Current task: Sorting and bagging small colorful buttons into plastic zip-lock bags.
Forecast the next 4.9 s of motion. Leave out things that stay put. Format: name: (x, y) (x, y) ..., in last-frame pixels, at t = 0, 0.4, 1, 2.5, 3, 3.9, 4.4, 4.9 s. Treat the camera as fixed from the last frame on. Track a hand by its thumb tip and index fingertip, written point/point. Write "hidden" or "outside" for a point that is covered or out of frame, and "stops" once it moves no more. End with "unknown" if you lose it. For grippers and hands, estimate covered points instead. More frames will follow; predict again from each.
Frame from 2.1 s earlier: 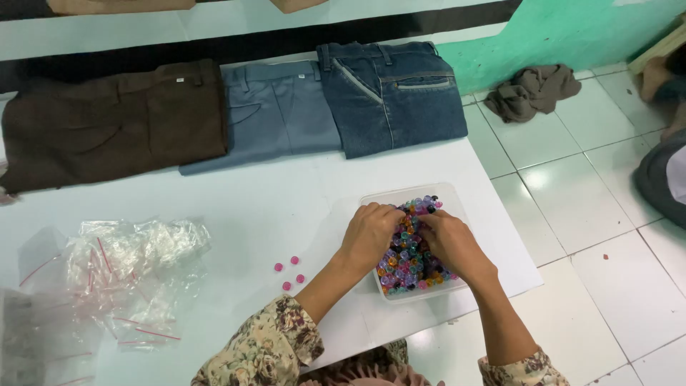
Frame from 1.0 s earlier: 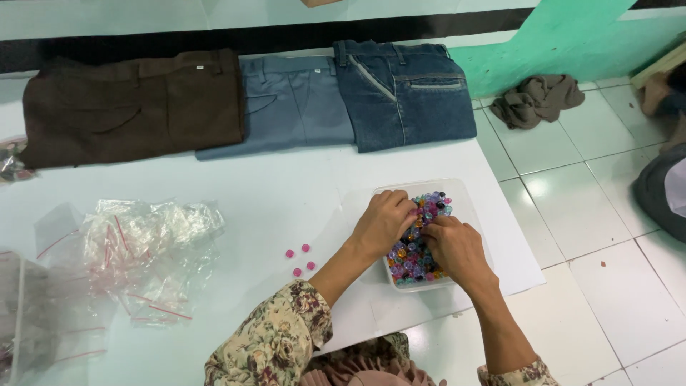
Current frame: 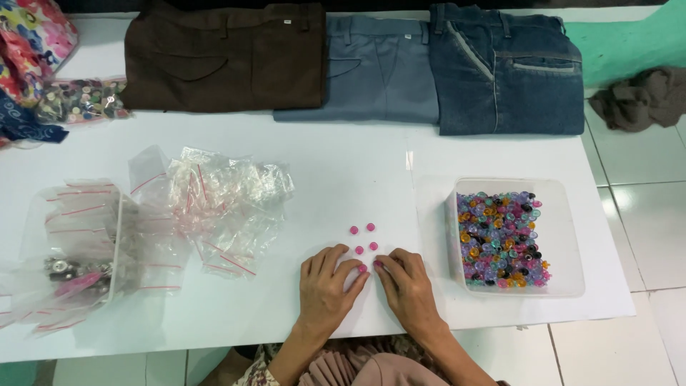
pink button: hidden hidden hidden (393, 288) (378, 281) stops
left hand: (366, 270)/(357, 262) (381, 264)/(382, 260) (458, 246)/(461, 245) (358, 295)/(355, 290) (366, 292)/(358, 281) (461, 257)/(465, 261) (461, 255)/(463, 257) (416, 224)/(415, 218)
right hand: (379, 268)/(379, 255) (409, 290)/(402, 278) (495, 264)/(493, 254) (395, 291)/(396, 281) (380, 287)/(383, 274) (492, 264)/(485, 255) (489, 261)/(483, 252) (479, 249)/(481, 238)

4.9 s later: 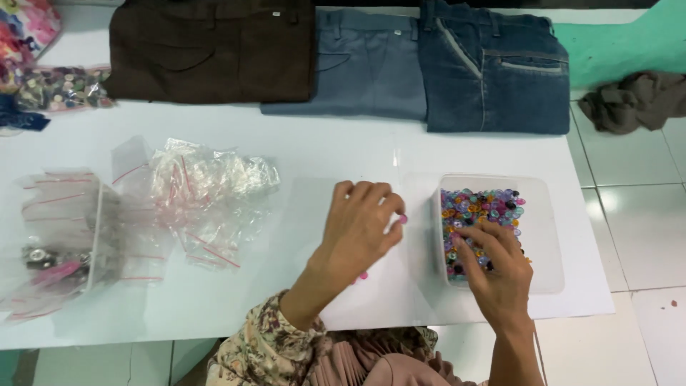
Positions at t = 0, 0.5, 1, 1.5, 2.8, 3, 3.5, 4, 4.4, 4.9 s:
small clear zip-lock bag: hidden hidden hidden (223, 241) (333, 172) (340, 177) (324, 183) (310, 169) (319, 174) (338, 183)
pink button: (403, 219) (337, 207) (337, 206) (337, 205) (337, 205) (336, 205) (336, 206) (336, 206) hidden hidden
pink button: (454, 236) (351, 210) (349, 209) (346, 209) (346, 209) (346, 209) (346, 209) (348, 196) (350, 184) hidden
left hand: (399, 217)/(397, 212) (334, 211)/(329, 206) (290, 225)/(287, 213) (178, 296)/(182, 285) (331, 168)/(327, 170) (348, 196)/(341, 162) (340, 200)/(334, 167) (326, 184)/(319, 152) (335, 186)/(326, 156) (348, 197)/(341, 166)
right hand: (459, 243)/(462, 232) (356, 211)/(355, 204) (322, 216)/(319, 207) (235, 267)/(241, 255) (331, 188)/(337, 178) (340, 188)/(340, 185) (348, 194)/(343, 182) (339, 212)/(338, 202) (349, 187)/(348, 175) (355, 184)/(355, 172)

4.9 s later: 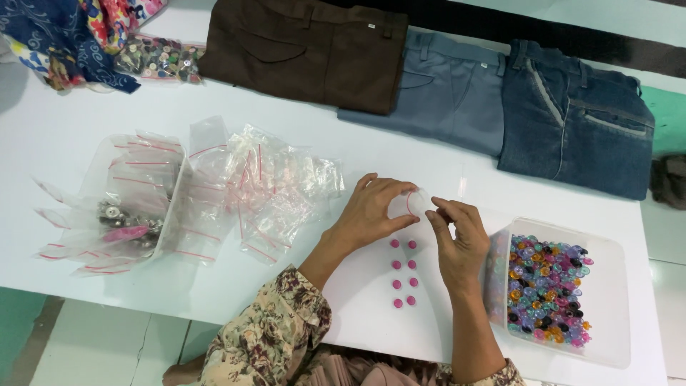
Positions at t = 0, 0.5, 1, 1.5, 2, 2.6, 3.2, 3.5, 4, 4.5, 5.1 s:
small clear zip-lock bag: (408, 204) (401, 198) (384, 178) (399, 196) (407, 207) (389, 187) (391, 189) (406, 203) (413, 213) stops
pink button: (412, 244) (412, 244) (418, 228) (425, 211) hidden hidden hidden hidden hidden hidden hidden
pink button: (412, 264) (412, 264) (412, 264) (412, 264) (412, 264) (412, 264) (423, 235) (430, 218) hidden hidden hidden
left hand: (417, 220)/(415, 187) (414, 214)/(412, 181) (402, 195)/(397, 163) (409, 210)/(407, 176) (415, 224)/(414, 188) (404, 206)/(402, 170) (404, 209)/(402, 173) (416, 223)/(415, 187) (423, 234)/(425, 199) (420, 230)/(421, 195) (421, 230)/(424, 199)
right hand: (432, 210)/(437, 198) (436, 210)/(435, 201) (400, 251)/(396, 240) (426, 214)/(428, 203) (431, 212)/(435, 200) (405, 241)/(405, 224) (399, 273)/(391, 262) (426, 224)/(428, 209) (433, 218)/(437, 203) (445, 227)/(447, 213) (411, 302)/(408, 292)

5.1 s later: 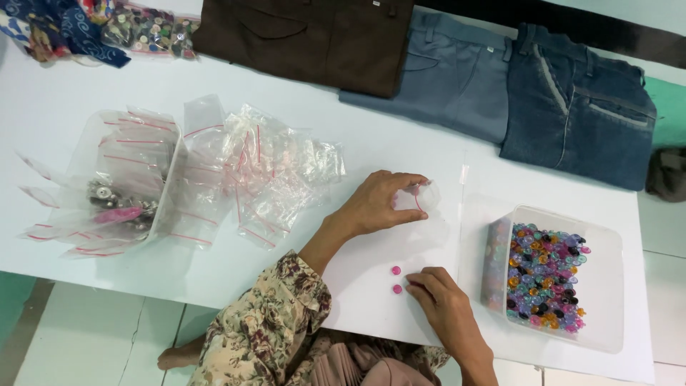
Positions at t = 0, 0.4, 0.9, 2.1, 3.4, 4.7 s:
small clear zip-lock bag: (415, 199) (416, 201) (416, 202) (418, 206) (403, 193) (441, 195)
pink button: (397, 288) (397, 288) (397, 288) (446, 244) hidden hidden
pink button: (411, 286) (444, 233) hidden hidden hidden hidden
left hand: (424, 217)/(428, 186) (425, 220)/(429, 188) (426, 224)/(429, 186) (430, 227)/(434, 193) (404, 186)/(428, 178) (428, 206)/(429, 191)
right hand: (411, 289)/(408, 279) (440, 236)/(444, 225) (438, 206)/(442, 193) (443, 251)/(444, 234) (434, 203)/(436, 184) (440, 205)/(436, 206)

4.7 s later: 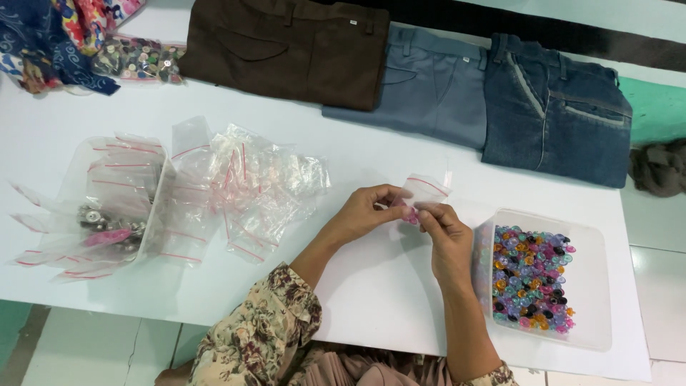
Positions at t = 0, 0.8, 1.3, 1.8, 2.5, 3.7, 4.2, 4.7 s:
small clear zip-lock bag: (421, 200) (417, 200) (422, 202) (423, 203) (423, 207) (418, 212) (418, 213) (415, 219)
left hand: (408, 212)/(410, 197) (411, 211)/(407, 213) (412, 216)/(410, 214) (409, 211)/(409, 211) (415, 222)/(411, 222) (413, 214)/(410, 211) (413, 218)/(410, 213) (411, 211)/(412, 207)
right hand: (422, 211)/(418, 211) (410, 214)/(409, 217) (418, 211)/(419, 222) (419, 213)/(420, 207) (430, 209)/(427, 205) (430, 209)/(428, 214) (433, 211)/(435, 202) (433, 212)/(431, 214)

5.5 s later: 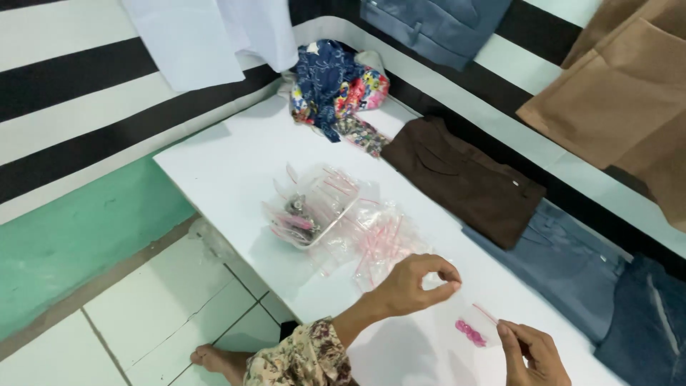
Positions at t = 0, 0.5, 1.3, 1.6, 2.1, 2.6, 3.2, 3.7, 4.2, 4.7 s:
small clear zip-lock bag: (476, 324) (394, 264) (312, 218) stops
translucent purple button: hidden hidden hidden hidden hidden hidden hidden (491, 367) (458, 354) hidden
left hand: (457, 286)/(457, 283) (289, 239)/(290, 232) (335, 262)/(338, 257) (483, 359)/(490, 359) outside outside outside (496, 374)/(497, 373) (455, 358)/(461, 354) outside
right hand: (502, 326)/(502, 322) (419, 257)/(415, 254) (417, 329)/(406, 323) outside outside outside outside outside (475, 371)/(471, 359) outside

